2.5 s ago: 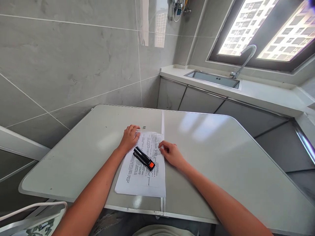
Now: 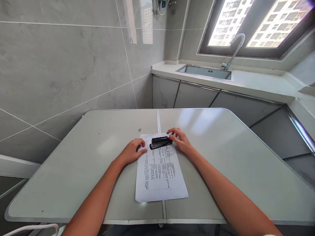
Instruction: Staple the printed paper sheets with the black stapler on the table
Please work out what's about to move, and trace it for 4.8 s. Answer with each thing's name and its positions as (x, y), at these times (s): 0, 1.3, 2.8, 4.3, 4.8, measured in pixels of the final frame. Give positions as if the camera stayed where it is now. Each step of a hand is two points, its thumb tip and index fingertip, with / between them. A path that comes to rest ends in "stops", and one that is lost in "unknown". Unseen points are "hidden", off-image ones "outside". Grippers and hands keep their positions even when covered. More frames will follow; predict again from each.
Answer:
small strip of metal staples: (140, 130) (140, 130) (140, 130) (139, 131) (135, 135)
left hand: (147, 150)/(146, 148) (152, 151)/(150, 147) (133, 136)/(138, 137) (136, 129)/(140, 126) (135, 136)/(135, 134)
right hand: (170, 136)/(167, 135) (171, 136)/(164, 136) (164, 146)/(162, 139) (178, 124)/(177, 126) (177, 126)/(176, 127)

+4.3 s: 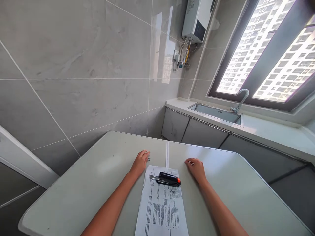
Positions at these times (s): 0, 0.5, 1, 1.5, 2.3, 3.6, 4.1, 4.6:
black stapler with orange end: (168, 180) (168, 180) (168, 180) (168, 180) (168, 180) (167, 178) (164, 183) (192, 177)
printed paper sheets: (161, 205) (161, 205) (161, 205) (161, 205) (161, 205) (161, 205) (161, 205) (169, 212)
small strip of metal staples: (149, 159) (144, 162) (185, 161) stops
left hand: (147, 158)/(151, 155) (145, 164)/(145, 162) (142, 162)/(143, 159) (143, 162)/(142, 159) (148, 164)/(149, 159) (150, 177)/(152, 178) (157, 179)/(153, 180) (164, 201)/(170, 187)
right hand: (187, 161)/(186, 162) (185, 162)/(185, 163) (188, 170)/(187, 168) (187, 172)/(185, 173) (187, 173)/(185, 173) (171, 182)/(168, 174) (168, 186)/(165, 177) (195, 180)/(192, 172)

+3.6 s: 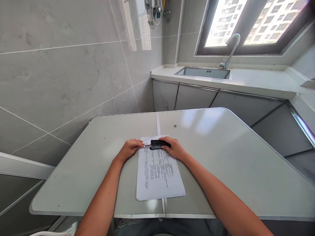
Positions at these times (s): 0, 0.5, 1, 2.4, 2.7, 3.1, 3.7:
black stapler with orange end: (159, 144) (156, 148) (182, 137) (184, 150) (183, 153) (176, 152) (175, 153)
left hand: (142, 147)/(144, 147) (148, 147)/(145, 148) (158, 162)/(162, 150) (157, 158)/(158, 149) (157, 158)/(158, 149) (161, 165)/(169, 160) (160, 164)/(170, 162)
right hand: (162, 146)/(158, 140) (158, 150)/(155, 143) (183, 139)/(181, 133) (184, 152)/(180, 146) (183, 155)/(178, 149) (179, 155)/(171, 149) (179, 154)/(169, 151)

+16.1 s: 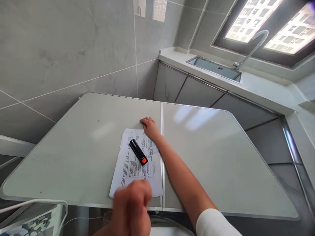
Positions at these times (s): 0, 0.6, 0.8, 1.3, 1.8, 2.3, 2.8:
right hand: (145, 124)/(139, 122) (145, 124)/(139, 123) (145, 124)/(139, 123) (145, 124)/(139, 123) (144, 123)/(140, 120) (154, 118)/(151, 122) (153, 139)/(156, 135)

